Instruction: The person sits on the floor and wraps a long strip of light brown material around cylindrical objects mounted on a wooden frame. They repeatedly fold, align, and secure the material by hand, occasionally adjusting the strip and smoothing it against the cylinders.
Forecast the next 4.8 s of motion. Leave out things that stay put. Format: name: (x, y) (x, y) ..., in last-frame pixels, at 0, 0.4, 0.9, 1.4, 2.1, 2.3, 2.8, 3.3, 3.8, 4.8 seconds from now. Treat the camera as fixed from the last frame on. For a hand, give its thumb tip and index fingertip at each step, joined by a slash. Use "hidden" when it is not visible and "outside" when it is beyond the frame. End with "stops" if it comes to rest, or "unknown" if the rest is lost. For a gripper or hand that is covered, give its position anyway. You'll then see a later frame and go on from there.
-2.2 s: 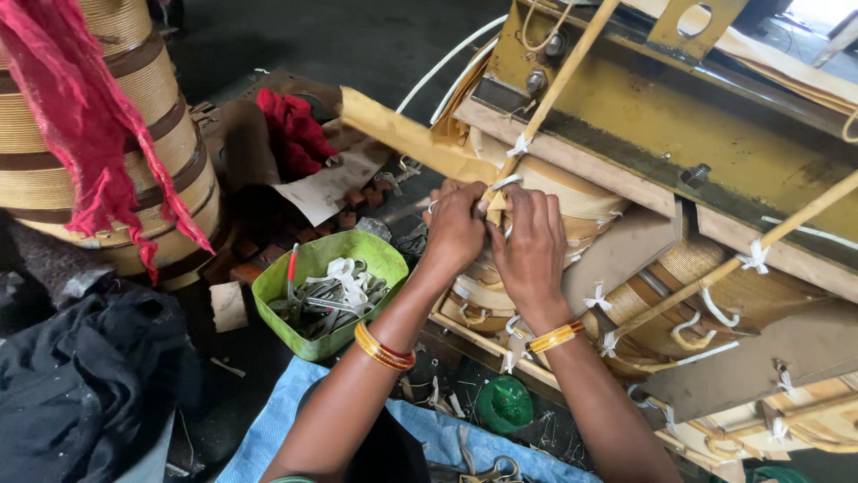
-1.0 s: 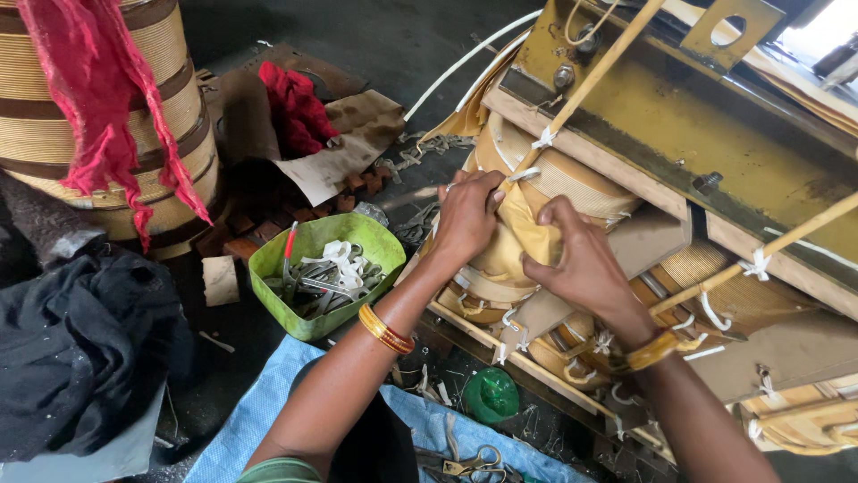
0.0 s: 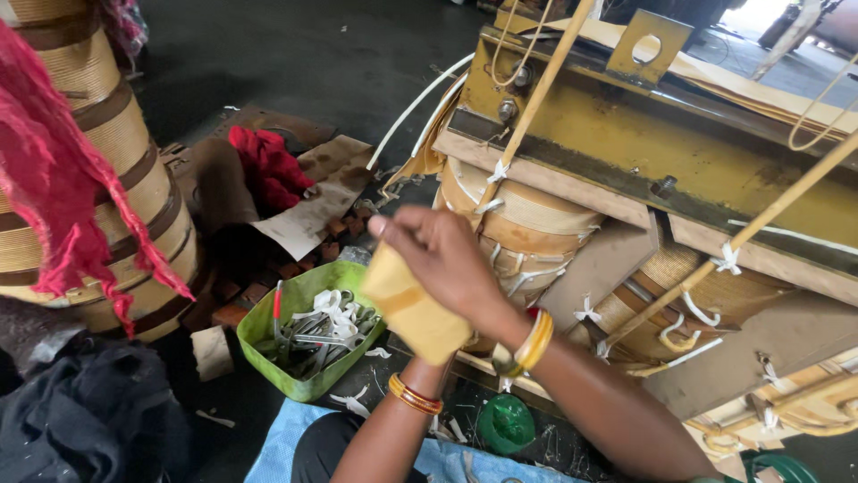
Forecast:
light brown paper strip: (406, 302) (366, 213) (358, 133) (401, 121) (384, 138) (385, 168) (403, 162) (418, 171) (407, 176) (471, 202)
left hand: (480, 273)/(485, 262) (458, 225)/(466, 226) (461, 223)/(468, 232) (461, 214)/(447, 223) (476, 229)/(469, 213) (474, 228)/(472, 213) (477, 228)/(473, 208) (485, 235)/(476, 199) (484, 234)/(470, 201) (480, 245)/(458, 196)
right hand: (375, 230)/(390, 253) (491, 226)/(492, 197) (496, 250)/(491, 240) (492, 244)/(493, 220) (486, 246)/(493, 205) (486, 243)/(494, 204) (497, 253)/(507, 230) (520, 271)/(514, 232) (517, 244)/(526, 211) (504, 241)/(510, 230)

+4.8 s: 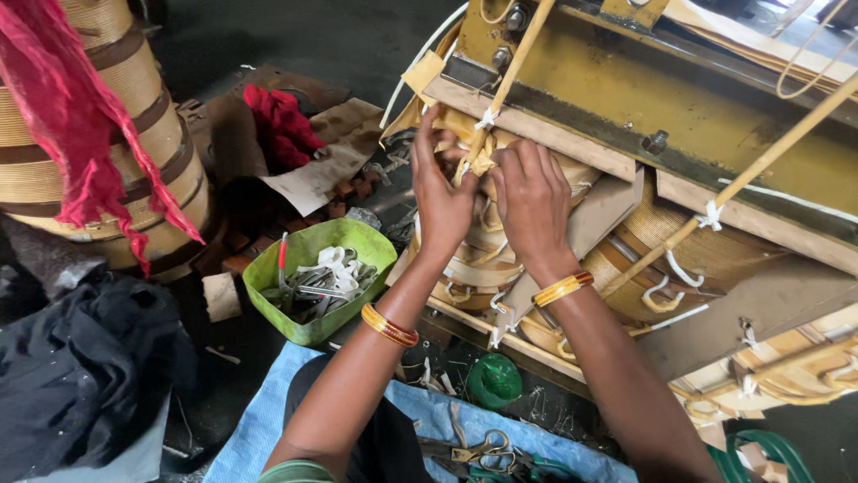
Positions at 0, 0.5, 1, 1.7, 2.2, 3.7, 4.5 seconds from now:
light brown paper strip: (463, 131) (498, 151) (514, 193) (389, 224) (394, 76) (408, 143) (443, 108)
left hand: (470, 178)/(450, 125) (469, 179)/(471, 129) (462, 175)/(458, 149) (456, 197)/(462, 178) (454, 163)/(455, 176) (472, 155)/(477, 135) (477, 159)/(474, 124)
right hand: (493, 174)/(499, 161) (498, 190)/(504, 166) (523, 225)/(555, 209) (370, 163)/(399, 179) (463, 164)/(483, 138) (489, 166)/(498, 139) (494, 171)/(511, 135)

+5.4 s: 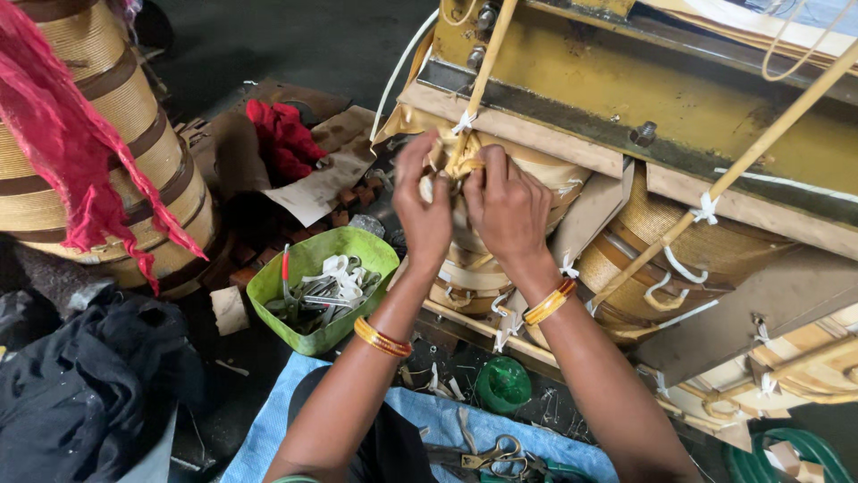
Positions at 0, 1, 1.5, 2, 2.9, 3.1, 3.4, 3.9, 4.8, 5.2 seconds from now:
light brown paper strip: (463, 158) (500, 202) (490, 188) (500, 210) (378, 160) (374, 110) (416, 114) (397, 95) (455, 141) (457, 144)
left hand: (442, 177)/(441, 139) (456, 168)/(456, 141) (457, 167)/(455, 144) (449, 170)/(441, 150) (439, 163)/(441, 155) (439, 155)/(420, 157) (440, 162)/(440, 145) (447, 156)/(442, 132) (464, 159)/(439, 124) (464, 148)/(453, 132)
right hand: (478, 168)/(485, 156) (521, 259)/(549, 233) (485, 212)/(518, 208) (491, 204)/(516, 194) (477, 169)/(480, 153) (448, 151)/(466, 135) (442, 143)/(460, 143) (478, 164)/(470, 135) (478, 181)/(489, 143) (483, 181)/(496, 133)

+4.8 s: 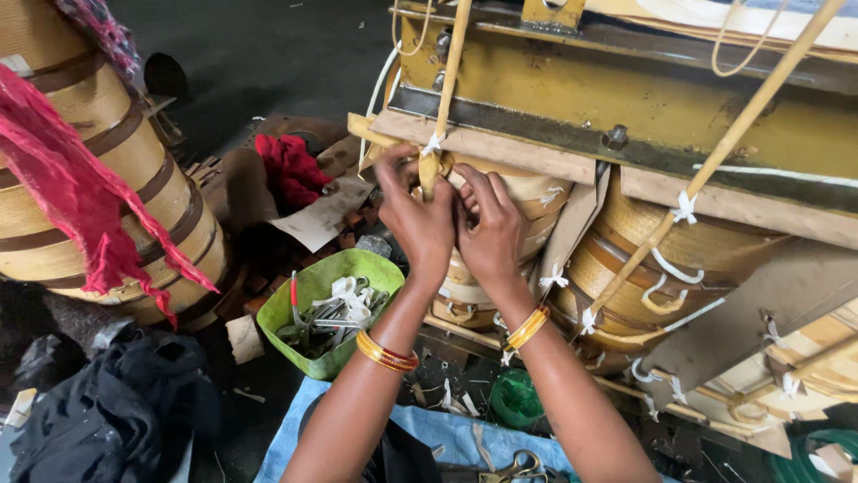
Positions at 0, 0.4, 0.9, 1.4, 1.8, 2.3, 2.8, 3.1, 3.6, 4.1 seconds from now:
light brown paper strip: (426, 164) (431, 165) (426, 165) (430, 162) (436, 168) (444, 175) (486, 194) (483, 187) (487, 191) (483, 199)
left hand: (438, 179)/(409, 149) (439, 168)/(428, 154) (434, 178)/(404, 143) (433, 172)/(432, 155) (413, 186)/(415, 157) (427, 177)/(428, 152) (436, 180)/(431, 152) (440, 177)/(433, 151) (434, 175)/(426, 150) (433, 174)/(424, 149)
right hand: (455, 199)/(458, 163) (461, 199)/(465, 152) (448, 177)/(448, 151) (445, 177)/(449, 150) (440, 185)/(457, 175) (455, 213)/(470, 198) (473, 233)/(509, 199) (488, 200)/(506, 187) (536, 213)/(521, 218) (458, 257)/(498, 200)

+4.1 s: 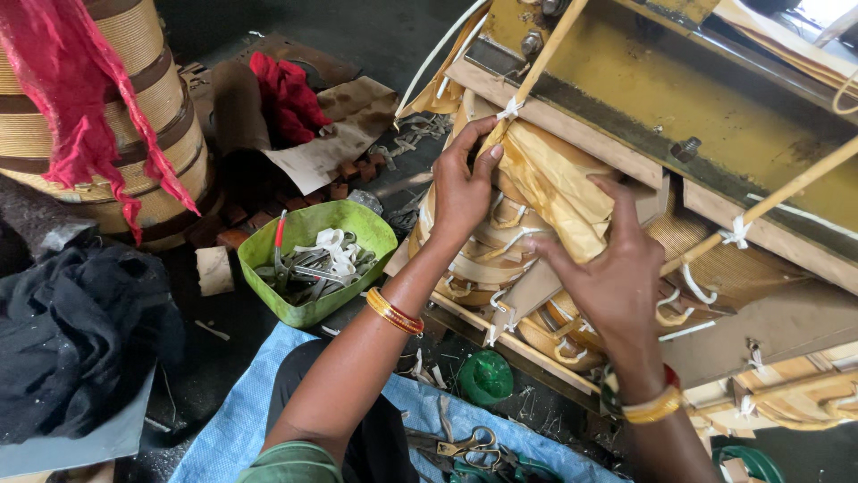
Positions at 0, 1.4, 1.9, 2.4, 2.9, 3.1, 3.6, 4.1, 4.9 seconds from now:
light brown paper strip: (556, 185) (454, 99) (461, 101) (452, 107) (499, 135) (478, 110) (503, 132) (502, 137) (503, 141)
left hand: (497, 146)/(495, 118) (480, 128)/(490, 130) (475, 146)/(480, 128) (495, 142)/(477, 105) (497, 146)/(482, 116) (497, 146)/(490, 126) (498, 133)/(499, 141) (492, 141)/(494, 129) (484, 147)/(493, 121)
right hand: (535, 238)/(586, 190) (497, 140)/(515, 125) (494, 125)/(506, 129) (523, 165)/(516, 126) (522, 171)/(543, 138) (518, 172)/(541, 142) (511, 179)/(531, 136) (513, 166)/(524, 137) (508, 183)/(522, 153)

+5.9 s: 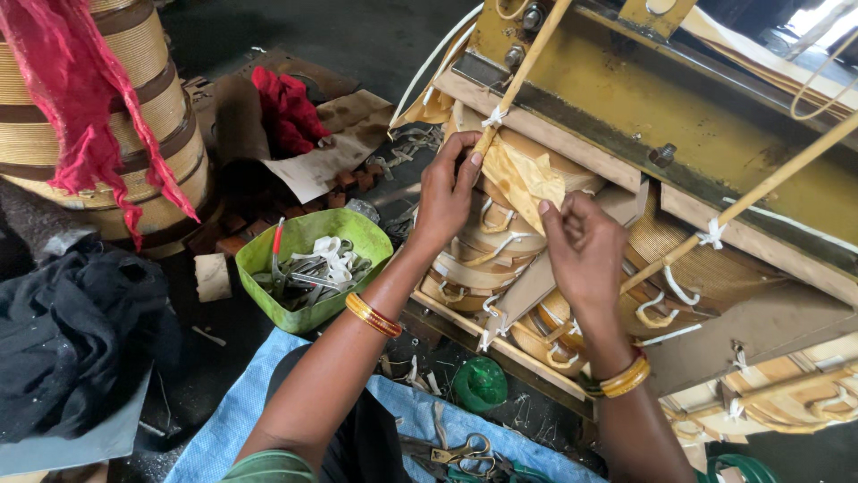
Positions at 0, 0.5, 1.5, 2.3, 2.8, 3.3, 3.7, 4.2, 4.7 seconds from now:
light brown paper strip: (523, 178) (523, 181) (483, 158) (452, 123) (456, 122) (478, 148) (484, 146) (487, 152) (482, 155)
left hand: (478, 153)/(478, 136) (478, 155)/(478, 139) (470, 162)/(473, 148) (460, 144)/(457, 153) (462, 163)/(459, 150) (471, 162)/(471, 132) (481, 155)/(476, 129) (481, 157)/(490, 144) (466, 157)/(479, 140)
right hand: (541, 198)/(553, 213) (554, 183)/(549, 179) (476, 188)/(478, 193) (470, 145)/(492, 136) (481, 141)/(489, 137) (507, 179)/(512, 158) (498, 188)/(519, 147) (482, 185)/(503, 146) (468, 182)/(499, 158)

